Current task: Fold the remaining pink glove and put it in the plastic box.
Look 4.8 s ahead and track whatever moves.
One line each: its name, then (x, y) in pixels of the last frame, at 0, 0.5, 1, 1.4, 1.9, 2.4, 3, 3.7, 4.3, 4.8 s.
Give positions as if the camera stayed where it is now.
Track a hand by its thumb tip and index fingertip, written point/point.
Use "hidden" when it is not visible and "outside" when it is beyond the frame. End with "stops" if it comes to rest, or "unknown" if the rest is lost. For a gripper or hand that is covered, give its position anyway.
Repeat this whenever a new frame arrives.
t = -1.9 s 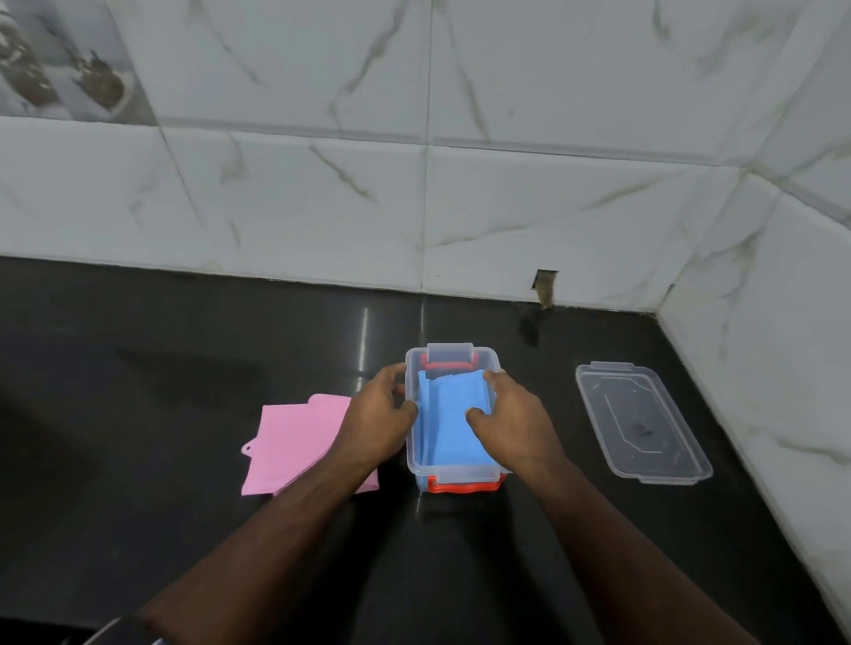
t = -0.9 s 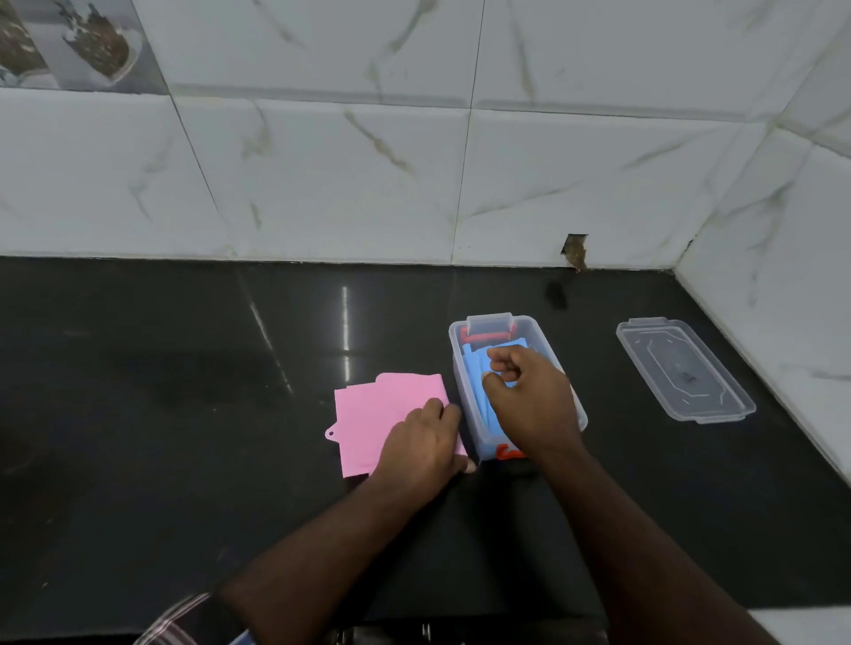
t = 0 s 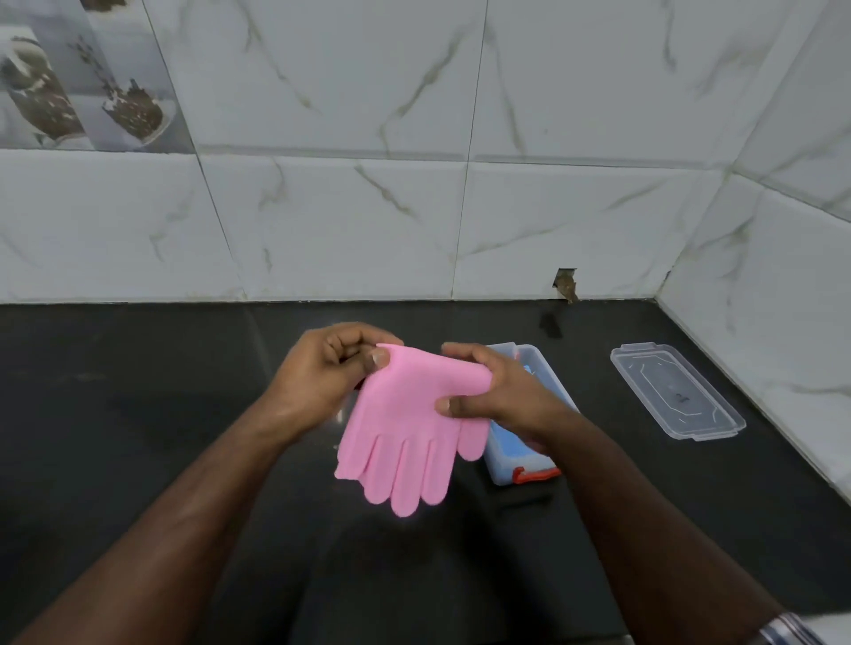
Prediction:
pink rubber glove: (412, 420) (434, 395) (528, 400) (554, 385) (540, 398) (530, 402) (535, 403) (534, 405) (523, 400) (525, 411)
left hand: (383, 354)/(400, 348) (366, 338)/(413, 365) (470, 380)/(484, 387) (504, 381)/(488, 385) (504, 390)/(489, 377) (500, 395)/(476, 375) (524, 434)/(500, 384) (523, 419)/(497, 402) (510, 435)/(498, 405) (511, 413)/(501, 405)
right hand: (439, 408)/(442, 353) (463, 360)/(455, 349) (545, 366)/(550, 337) (560, 367)/(563, 333) (543, 377)/(530, 350) (526, 389)/(519, 367) (551, 434)/(520, 386) (555, 416)/(528, 388) (539, 424)/(528, 413) (545, 428)/(524, 415)

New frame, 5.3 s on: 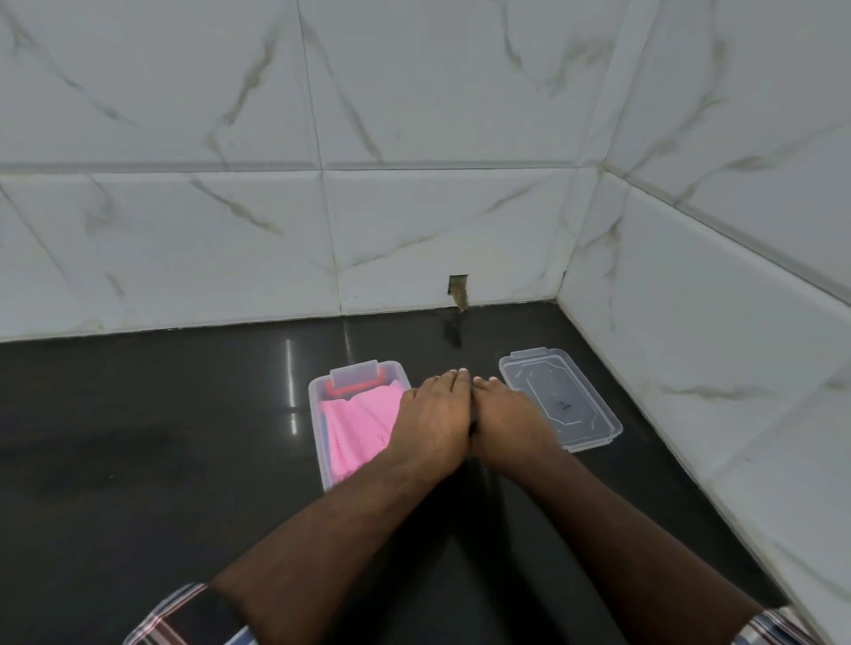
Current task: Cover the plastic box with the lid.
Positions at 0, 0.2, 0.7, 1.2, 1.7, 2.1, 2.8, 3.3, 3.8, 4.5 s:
clear plastic lid: (561, 398) (561, 398) (519, 415) (514, 408) (464, 382) (393, 393) (375, 428) (375, 428) (373, 430) (363, 424)
left hand: (466, 419)/(465, 364) (510, 423)/(512, 394) (493, 430)/(483, 418) (497, 422)/(482, 419) (435, 370)/(431, 360) (333, 381)/(336, 381) (323, 427)/(315, 422) (341, 407)/(318, 379) (341, 415)/(315, 382) (327, 440)/(318, 438)
right hand: (455, 427)/(457, 386) (510, 431)/(508, 425) (539, 430)/(536, 415) (550, 401)/(546, 398) (500, 371)/(499, 358) (438, 384)/(436, 377) (420, 411)/(415, 399) (400, 398)/(407, 370) (403, 402)/(408, 371) (398, 386)/(374, 365)

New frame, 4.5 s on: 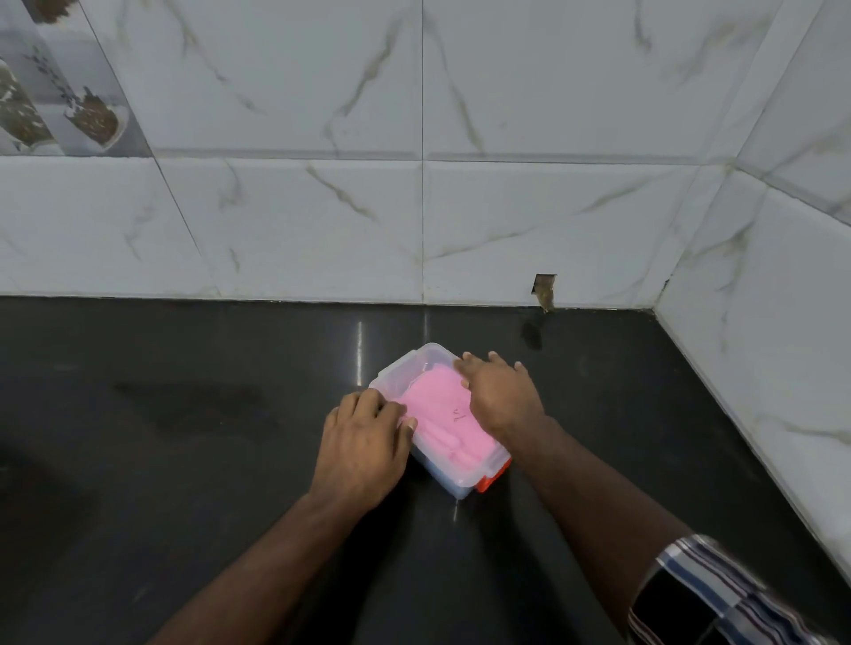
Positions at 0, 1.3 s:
clear plastic box with red clips: (441, 424) (447, 380)
clear plastic lid: (440, 412) (448, 363)
left hand: (408, 422)/(398, 419) (425, 400)/(439, 382)
right hand: (478, 380)/(456, 356) (475, 407)/(452, 373)

